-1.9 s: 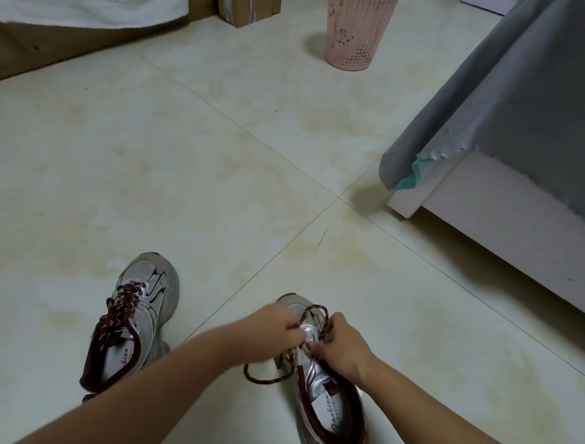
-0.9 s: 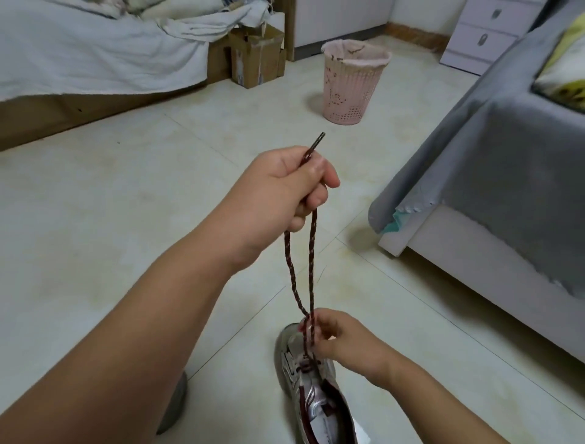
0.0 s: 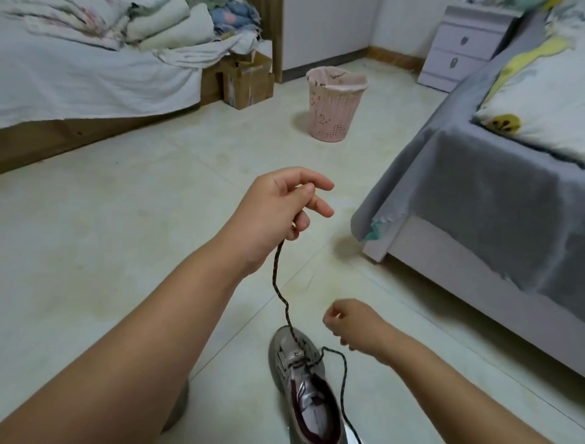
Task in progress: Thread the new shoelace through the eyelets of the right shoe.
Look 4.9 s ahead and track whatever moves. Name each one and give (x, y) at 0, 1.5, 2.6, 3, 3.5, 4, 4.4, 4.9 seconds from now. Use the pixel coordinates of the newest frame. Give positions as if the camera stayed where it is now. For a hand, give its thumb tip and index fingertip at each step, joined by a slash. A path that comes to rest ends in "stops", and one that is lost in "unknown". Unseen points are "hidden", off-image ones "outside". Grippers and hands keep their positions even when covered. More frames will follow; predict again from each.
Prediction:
dark red patterned shoelace: (288, 316) (297, 288) (296, 325) (302, 357) (307, 360) (305, 362) (305, 363) (303, 368)
silver sneaker with maroon lining: (307, 389) (307, 389) (307, 389) (307, 389) (311, 374) (309, 385) stops
left hand: (308, 187)/(334, 190) (333, 173)/(354, 169) (236, 204)/(243, 210) (221, 323)/(230, 321) (324, 361)/(307, 376) (299, 383)/(301, 359) (303, 387)/(302, 365) (293, 380)/(295, 374)
right hand: (326, 313)/(326, 325) (323, 191)/(312, 216) (361, 238)/(348, 253) (347, 291)/(347, 311) (325, 357)/(321, 366) (324, 352)/(318, 359) (315, 373)/(310, 377) (319, 381)/(320, 388)

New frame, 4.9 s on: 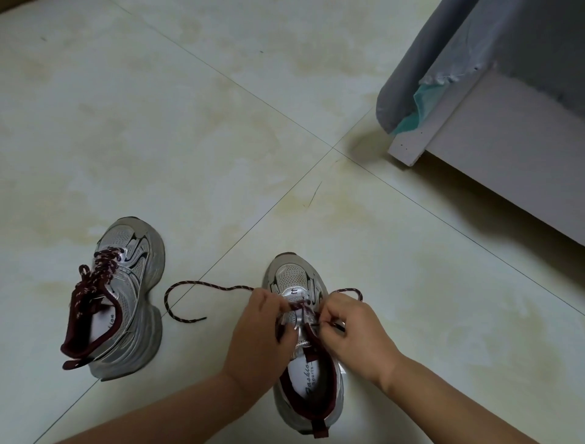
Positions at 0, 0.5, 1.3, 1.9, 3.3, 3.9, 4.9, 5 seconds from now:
dark red patterned shoelace: (302, 306) (297, 307) (295, 298) (298, 304) (262, 277) (318, 253) (292, 283) (292, 275)
silver sneaker with maroon lining: (303, 343) (300, 343) (301, 344) (301, 344) (293, 336) stops
left hand: (288, 320)/(290, 314) (269, 313)/(271, 316) (290, 285)/(292, 290) (278, 298)/(279, 305) (278, 217)/(282, 224) (269, 290)/(252, 294) (249, 254)/(235, 266) (250, 262)/(239, 263)
right hand: (324, 323)/(324, 330) (327, 315)/(331, 324) (314, 256)/(311, 262) (327, 282)/(321, 293) (299, 290)/(300, 280) (367, 228)/(364, 222) (320, 274)/(327, 275) (317, 271)/(323, 275)

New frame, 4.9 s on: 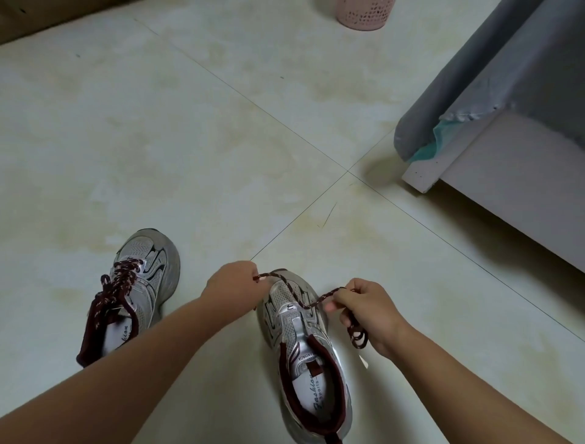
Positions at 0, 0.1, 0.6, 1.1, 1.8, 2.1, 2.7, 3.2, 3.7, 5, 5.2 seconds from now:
dark red patterned shoelace: (309, 305) (309, 296) (323, 282) (303, 282) (282, 272) (279, 271) (279, 272) (286, 273) (295, 271) (307, 277) (307, 277)
silver sneaker with maroon lining: (306, 357) (306, 357) (306, 357) (306, 357) (306, 353) (306, 352) (305, 352) (307, 353) (304, 350) (298, 344) (298, 344)
left hand: (266, 273)/(253, 284) (266, 281)/(256, 281) (311, 283)/(315, 291) (312, 267)/(313, 277) (301, 302)/(301, 301) (300, 302)/(302, 306) (301, 299)/(293, 300) (292, 303)/(296, 306) (278, 333)/(286, 315) (269, 303)/(243, 312) (269, 312)/(263, 312)
right hand: (337, 297)/(344, 299) (334, 293)/(341, 299) (330, 280)/(335, 293) (310, 270)/(315, 278) (320, 296)/(314, 299) (332, 330)/(329, 317) (312, 296)/(310, 301) (313, 320)/(303, 315) (317, 313)/(317, 298) (356, 267)/(345, 267) (358, 260)/(351, 264)

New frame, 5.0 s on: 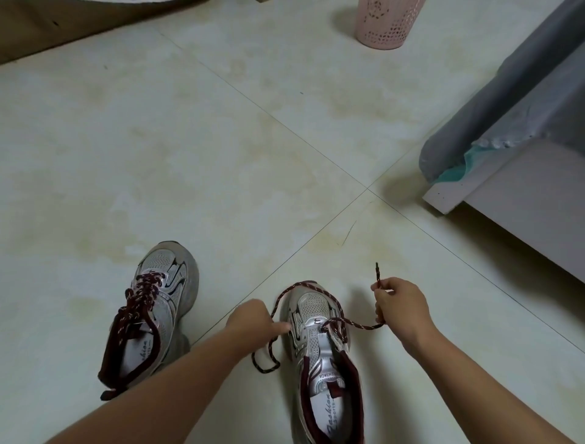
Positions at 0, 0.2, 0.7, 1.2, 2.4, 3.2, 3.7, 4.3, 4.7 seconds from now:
dark red patterned shoelace: (329, 298) (330, 298) (317, 269) (305, 285) (315, 282) (316, 280) (313, 281) stops
left hand: (289, 323)/(264, 332) (290, 332)/(283, 332) (283, 270)/(302, 259) (274, 277)/(300, 277) (296, 318)/(300, 320) (302, 326)/(300, 327) (312, 351)/(301, 325) (312, 346)/(297, 347) (312, 351)/(300, 340)
right hand: (381, 290)/(369, 289) (383, 282)/(376, 287) (324, 294)/(310, 269) (318, 272)/(311, 279) (313, 339)/(309, 336) (311, 326)/(312, 321) (318, 317)/(309, 309) (315, 340)/(314, 323) (308, 323)/(304, 323)

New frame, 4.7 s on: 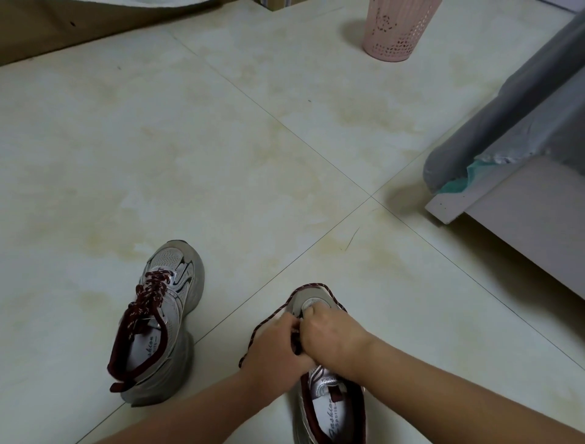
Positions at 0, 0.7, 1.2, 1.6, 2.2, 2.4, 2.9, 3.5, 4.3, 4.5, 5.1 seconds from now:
dark red patterned shoelace: (314, 285) (359, 306) (362, 298) (363, 314) (376, 334) (376, 380) (350, 385) (330, 325) (350, 364) (346, 360) (368, 404)
silver sneaker with maroon lining: (325, 373) (328, 367) (329, 370) (334, 377) (334, 389) (326, 400) (319, 399) (316, 412) (336, 411) stops
left hand: (314, 352)/(304, 340) (314, 329)/(274, 339) (329, 317)/(353, 285) (307, 340)/(294, 290) (308, 363)/(306, 323) (303, 379)/(300, 330) (302, 326)/(303, 335) (317, 336)/(341, 340) (319, 380)/(335, 329) (318, 384)/(329, 323) (321, 381)/(337, 332)
right hand: (311, 325)/(307, 325) (401, 289)/(420, 309) (390, 281)/(381, 307) (393, 261)/(415, 279) (419, 262)/(446, 288) (410, 303)/(410, 314) (361, 354)/(365, 364) (315, 382)/(323, 365) (344, 341)/(360, 358) (364, 340)/(371, 354) (347, 367)/(366, 384)

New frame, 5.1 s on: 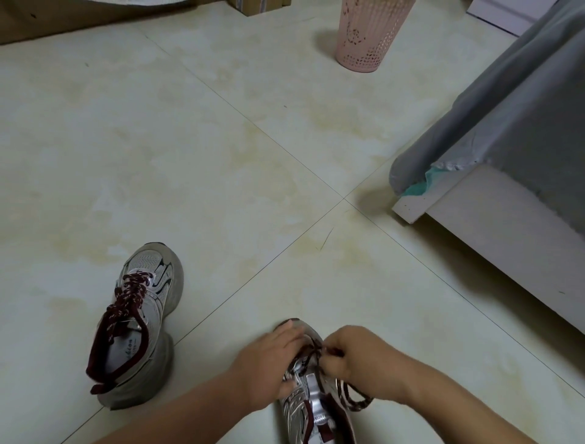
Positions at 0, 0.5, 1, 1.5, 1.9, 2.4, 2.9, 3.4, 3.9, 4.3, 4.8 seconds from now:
dark red patterned shoelace: (342, 385) (338, 322) (371, 234) (340, 226) (315, 178) (278, 170) (308, 151) (312, 179) (298, 270) (300, 282) (292, 286)
silver sneaker with maroon lining: (313, 399) (317, 402) (291, 319) (291, 319) (291, 319) (291, 319) (291, 319) (291, 319) (291, 319) (298, 317) (293, 331)
left hand: (299, 370)/(314, 324) (307, 378)/(322, 331) (374, 254)/(382, 281) (399, 124)/(429, 138) (332, 90)/(362, 111) outside outside outside (214, 228)/(227, 230) (306, 281)/(284, 295) (293, 304)/(292, 301)
right hand: (323, 354)/(340, 366) (336, 306)/(362, 332) (445, 112)/(419, 113) outside (355, 204)/(358, 147) (353, 114)/(338, 124) (359, 1)/(327, 22) (312, 116)/(304, 123) (336, 204)/(345, 222) (329, 271)/(326, 280) (310, 304)/(308, 311)

